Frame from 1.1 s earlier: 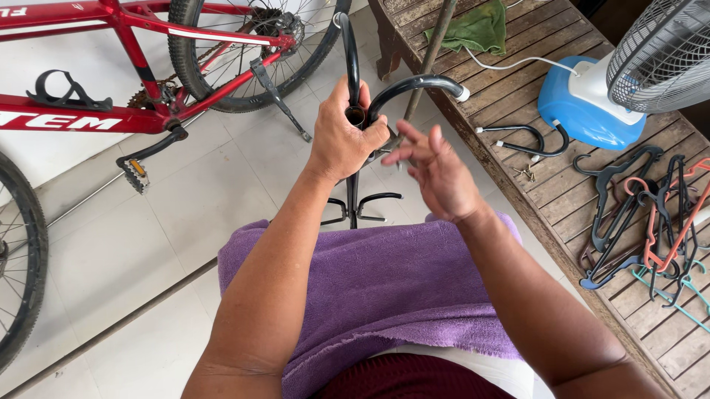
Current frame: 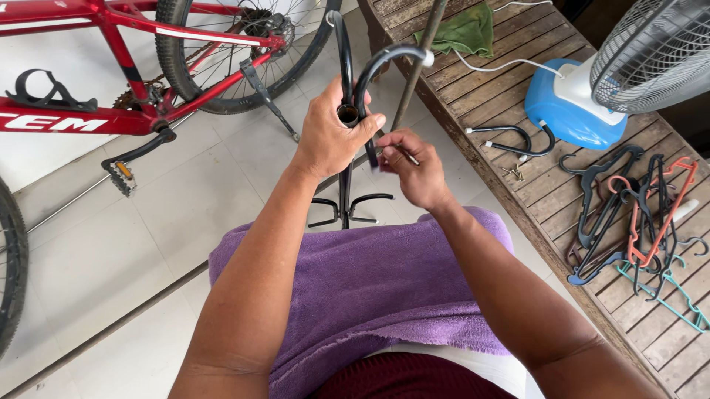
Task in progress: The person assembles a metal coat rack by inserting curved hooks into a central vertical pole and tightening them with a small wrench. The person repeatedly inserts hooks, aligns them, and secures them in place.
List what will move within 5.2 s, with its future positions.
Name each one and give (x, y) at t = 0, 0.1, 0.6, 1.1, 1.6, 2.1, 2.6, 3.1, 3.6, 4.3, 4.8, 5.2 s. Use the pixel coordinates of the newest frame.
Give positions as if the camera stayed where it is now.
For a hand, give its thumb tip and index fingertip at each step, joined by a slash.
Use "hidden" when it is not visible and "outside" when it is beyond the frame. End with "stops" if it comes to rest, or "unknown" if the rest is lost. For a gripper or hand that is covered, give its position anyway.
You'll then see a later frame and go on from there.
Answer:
black coat rack pole: (346, 177) (346, 179) (341, 172) (331, 173) (331, 173) (331, 173) (331, 173) (331, 173) (331, 173) (335, 159) (338, 161) (332, 166)
curved black hook with white tips: (369, 69) (369, 73) (440, 70) (543, 123) (541, 126) (551, 137) stops
curved black hook with white tips: (345, 55) (347, 55) (334, 65) (360, 106) (360, 106) (360, 106) (360, 106) (360, 106) (360, 106) (330, 49) (365, 61) (366, 87)
small silver hex wrench: hidden hidden (464, 169) hidden hidden hidden (505, 159) (495, 149) (506, 153) (393, 162) (387, 165) (371, 156)
left hand: (384, 118)/(364, 102) (385, 118)/(366, 99) (374, 123)/(358, 98) (474, 212)/(471, 186) (504, 175)/(505, 152) (523, 157)/(517, 161) (497, 155)/(492, 159) (493, 150)/(488, 157) (478, 159)/(473, 154) (367, 132)/(326, 110) (346, 138)/(337, 116) (339, 145)/(334, 119)
right hand: (385, 147)/(377, 144) (380, 154)/(364, 163) (439, 145)/(430, 160) (541, 152)/(552, 160) (539, 149)/(553, 143) (519, 161)/(527, 151) (514, 171)/(510, 172) (527, 168)/(531, 169) (518, 161)/(516, 160) (391, 137)/(383, 127) (386, 142)/(378, 139) (368, 125)/(364, 134)

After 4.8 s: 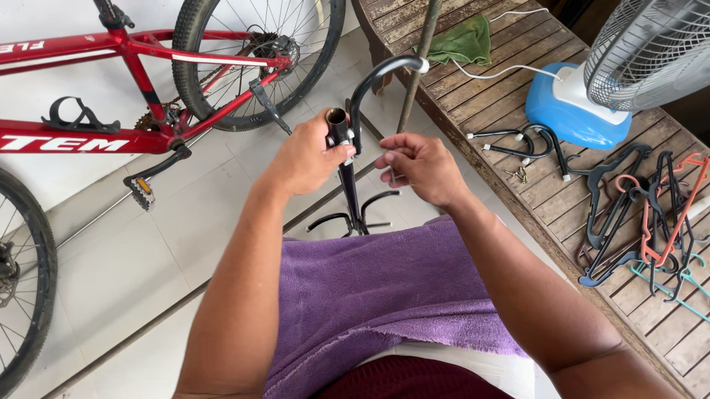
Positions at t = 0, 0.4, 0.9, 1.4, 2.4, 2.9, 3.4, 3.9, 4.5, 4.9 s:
black coat rack pole: (346, 172) (341, 176) (341, 181) (339, 182) (338, 182) (337, 184) (338, 182) (337, 180) (337, 187) (338, 186)
curved black hook with white tips: (367, 81) (369, 103) (371, 102) (369, 101) (378, 92) (376, 89) (380, 91) stops
small silver hex wrench: (392, 174) (376, 166) (378, 161) (367, 146) (366, 138) (373, 141) (367, 140) (366, 139) (376, 155) (372, 142)
left hand: (352, 150)/(344, 130) (346, 157)/(341, 134) (357, 154)/(341, 135) (355, 150)/(340, 131) (375, 103)/(367, 119) (375, 100)/(360, 110) (373, 103)/(361, 115) stops
right hand: (390, 153)/(383, 150) (372, 138)/(369, 146) (365, 138)/(369, 146) (368, 158)/(360, 152) (373, 124)/(375, 137) (377, 163)/(372, 171) (374, 149)/(368, 162) (363, 132)/(365, 143) (382, 154)/(368, 158) (370, 157)/(375, 153)

